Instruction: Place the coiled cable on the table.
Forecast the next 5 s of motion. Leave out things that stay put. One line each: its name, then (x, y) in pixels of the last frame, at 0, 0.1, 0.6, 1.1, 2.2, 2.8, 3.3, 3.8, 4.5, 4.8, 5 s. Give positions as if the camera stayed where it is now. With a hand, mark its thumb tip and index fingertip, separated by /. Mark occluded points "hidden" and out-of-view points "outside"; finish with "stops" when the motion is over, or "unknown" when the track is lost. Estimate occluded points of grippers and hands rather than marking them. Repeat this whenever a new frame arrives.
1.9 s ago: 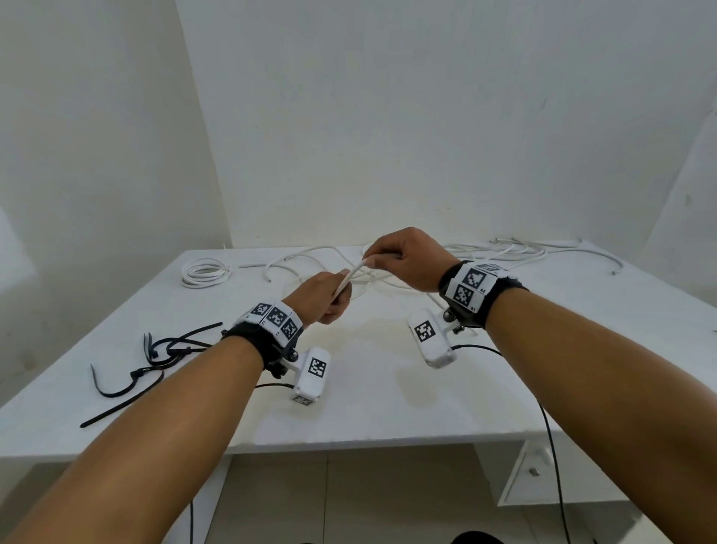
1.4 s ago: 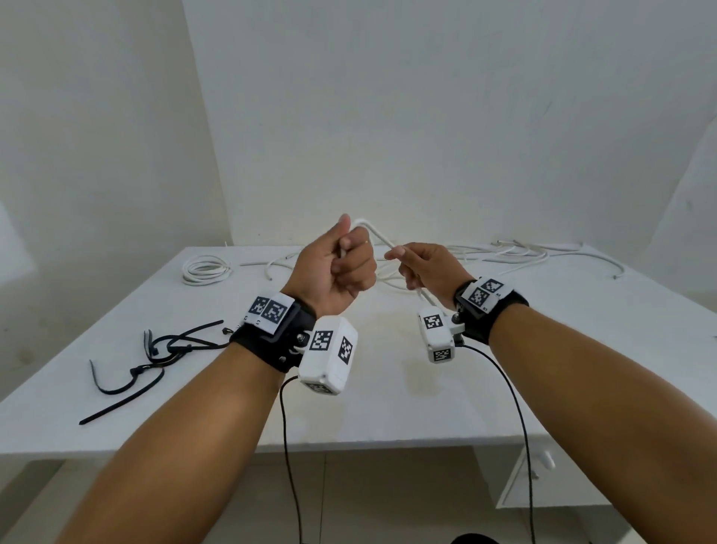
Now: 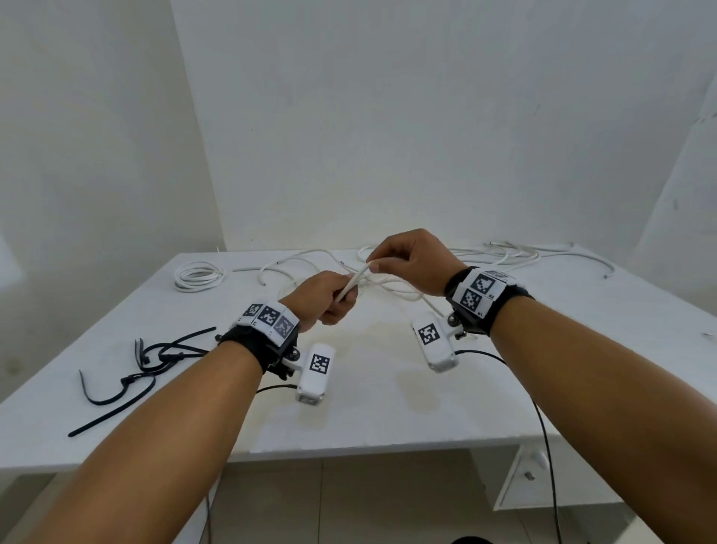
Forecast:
white cable: (355, 279) (354, 272) (359, 266) (356, 268) (320, 221) (352, 280) (351, 280) (349, 262) (332, 292) (345, 264) (346, 292)
left hand: (349, 280)/(345, 297) (351, 273)/(343, 290) (343, 247)/(339, 272) (333, 236)/(340, 267) (329, 219)/(330, 236) (347, 267)/(332, 300) (344, 266)/(319, 286) (320, 225)/(329, 266) (325, 230)/(325, 255) (355, 267)/(354, 290) (359, 254)/(358, 294)
right hand: (370, 265)/(370, 264) (367, 257)/(366, 257) (366, 258)/(354, 253) (371, 261)/(381, 274) (335, 283)/(339, 297) (357, 280)/(361, 282) (382, 258)/(381, 264) (366, 261)/(377, 283) (346, 300)/(346, 306) (344, 295)/(346, 295) (351, 281)/(359, 278)

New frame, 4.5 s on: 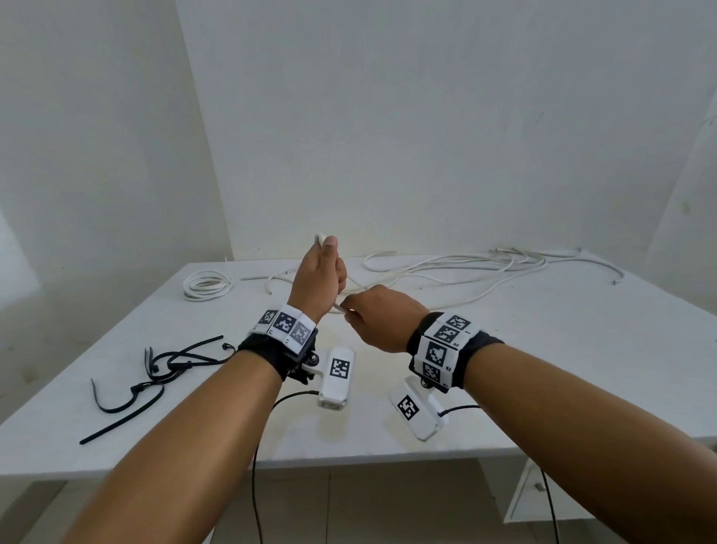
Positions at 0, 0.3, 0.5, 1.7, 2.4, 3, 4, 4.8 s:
white cable: (336, 301) (348, 273) (350, 301) (339, 298) (162, 319) (51, 388) (353, 316) (348, 315)
black zip tie: (125, 418) (125, 418) (125, 418) (125, 418) (91, 430) (68, 439) (363, 284) (344, 293)
left hand: (329, 239)/(328, 264) (359, 275)/(358, 298) (363, 263)/(361, 303) (328, 235)/(335, 266) (147, 282)/(121, 301) (37, 353)/outside (350, 285)/(334, 292) (341, 295)/(336, 301)
right hand: (350, 308)/(350, 314) (348, 303)/(349, 304) (354, 289)/(362, 286) (347, 250)/(341, 265) (201, 311)/(206, 327) (147, 409)/(146, 407) (363, 293)/(372, 287) (357, 296)/(355, 295)

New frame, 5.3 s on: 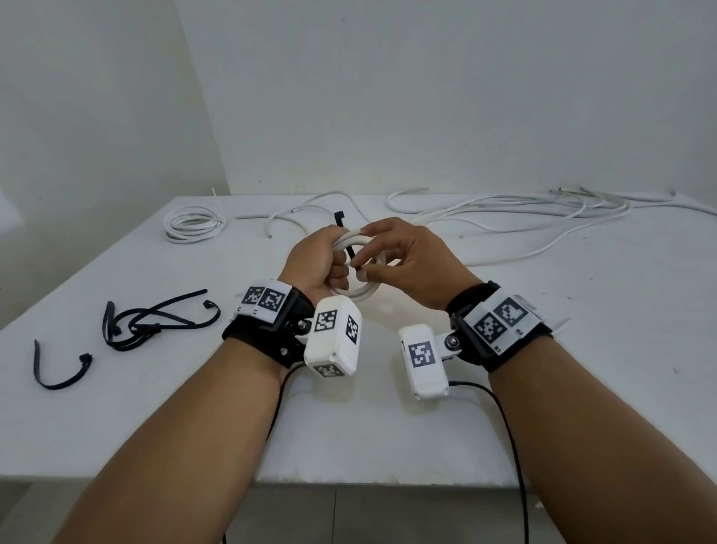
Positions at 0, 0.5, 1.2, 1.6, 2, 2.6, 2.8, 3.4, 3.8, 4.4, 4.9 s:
white cable: (358, 267) (366, 284) (366, 275) (364, 278) (364, 277) (366, 273) (370, 280) (376, 284) (386, 294) (385, 303) (267, 241)
black zip tie: (348, 245) (372, 240) (380, 247) (373, 252) (379, 258) (384, 254) (389, 255) (392, 243) (407, 242) (410, 247) (266, 192)
left hand: (345, 240)/(341, 245) (364, 240)/(368, 248) (365, 234)/(353, 251) (367, 235)/(357, 253) (367, 237)/(373, 246) (380, 235)/(379, 248) (381, 238)/(383, 249) (383, 234)/(387, 256) (389, 246)/(389, 260) (402, 261)/(392, 272) (255, 202)/(256, 206)
right hand: (360, 274)/(354, 261) (377, 234)/(374, 230) (394, 219)/(400, 208) (378, 235)/(374, 226) (386, 238)/(375, 234) (386, 231)/(392, 228) (390, 224)/(383, 236) (404, 211)/(394, 233) (411, 219)/(403, 240) (408, 227)/(402, 248) (359, 270)/(368, 288)

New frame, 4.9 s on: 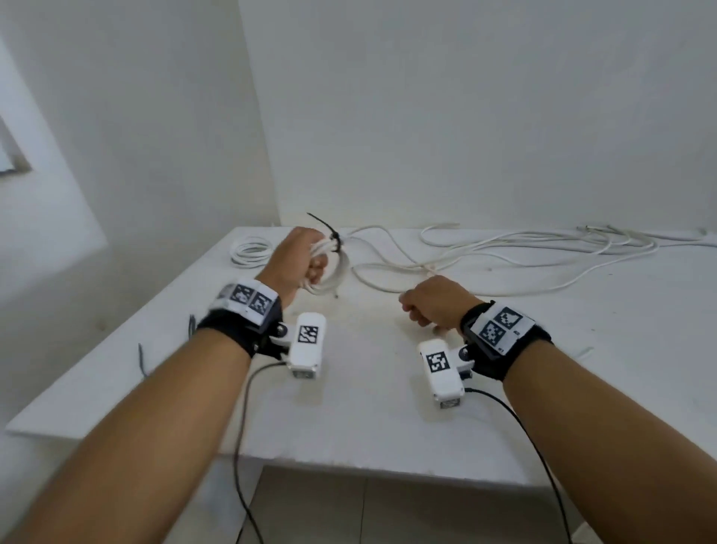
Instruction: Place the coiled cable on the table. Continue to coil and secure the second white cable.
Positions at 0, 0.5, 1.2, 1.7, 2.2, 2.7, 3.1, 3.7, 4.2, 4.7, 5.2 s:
white cable: (326, 269) (240, 260) (241, 280) hidden hidden hidden (228, 290) stops
white cable: (401, 249) (401, 249) (401, 249) (401, 249) (401, 249) (387, 232) (408, 242) (415, 266) (401, 331) (422, 285) (423, 265)
black zip tie: (332, 232) (243, 241) (259, 255) stops
left hand: (318, 237)/(319, 241) (239, 278)/(226, 256) (256, 269)/(246, 269) unknown
right hand: (399, 296)/(407, 312) (358, 340)/(413, 292) (360, 340)/(413, 292) (359, 342)/(414, 293) (358, 344)/(413, 295) (362, 340)/(407, 312) (423, 231)/(417, 201) (417, 263)/(424, 277) (402, 335)/(390, 335) (430, 269)/(444, 266) (423, 266)/(428, 275)

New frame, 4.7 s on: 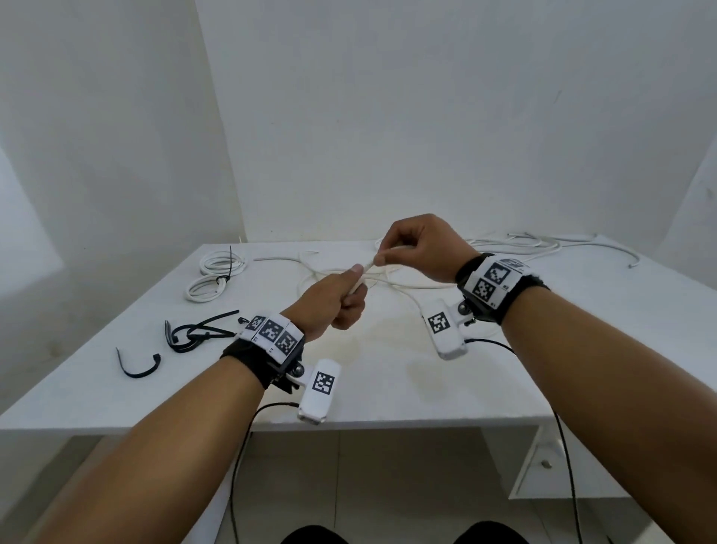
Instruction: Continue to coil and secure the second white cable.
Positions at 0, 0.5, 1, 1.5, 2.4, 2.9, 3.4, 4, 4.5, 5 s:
white cable: (365, 273) (364, 256) (336, 305) (356, 276) (360, 265) (360, 302) (387, 278) (357, 252) (342, 289) (353, 306)
left hand: (361, 261)/(345, 298) (335, 204)/(335, 233) (328, 251)/(324, 282) (357, 255)/(340, 292) (363, 224)/(364, 247) (353, 245)/(350, 268) (390, 272)/(364, 294) (338, 211)/(341, 247) (329, 233)/(337, 261) (358, 266)/(365, 309)
right hand: (370, 259)/(381, 258) (368, 261)/(372, 268) (347, 305)/(347, 306) (362, 263)/(372, 260) (364, 284)/(371, 299) (380, 298)/(379, 302) (384, 277)/(400, 267) (382, 253)/(375, 264) (364, 302)/(359, 302) (359, 293)/(360, 289)

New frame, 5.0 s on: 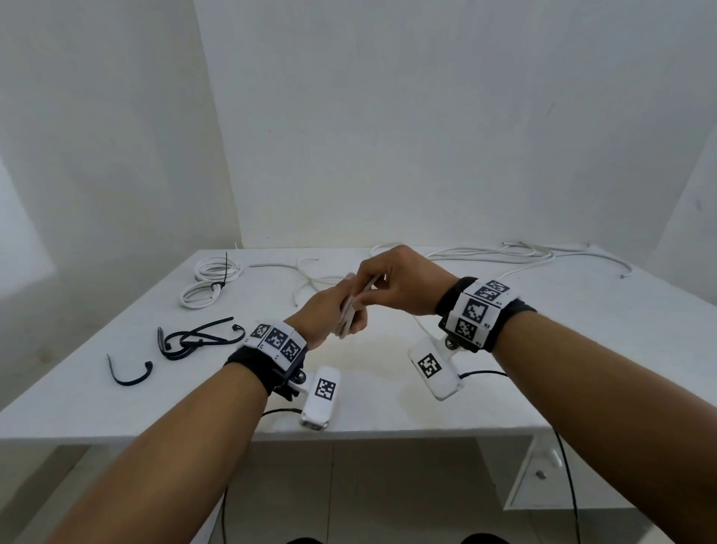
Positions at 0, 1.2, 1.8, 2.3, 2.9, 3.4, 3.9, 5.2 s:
white cable: (348, 314) (370, 295) (283, 303) (162, 334) (211, 319) (334, 307) (352, 315) (342, 313)
black zip tie: (220, 342) (220, 342) (201, 341) (190, 340) (253, 322) (360, 283) (356, 287) (343, 270)
left hand: (354, 274)/(360, 318) (365, 236)/(363, 286) (279, 263)/(275, 280) (148, 300)/(127, 318) (201, 287)/(183, 300) (333, 278)/(316, 285) (351, 286)/(354, 292) (336, 281)/(338, 289)
right hand: (354, 302)/(356, 298) (381, 270)/(368, 253) (302, 281)/(286, 264) (221, 341)/(227, 338) (296, 322)/(300, 329) (369, 284)/(365, 286) (356, 290)/(359, 294) (347, 276)/(348, 276)

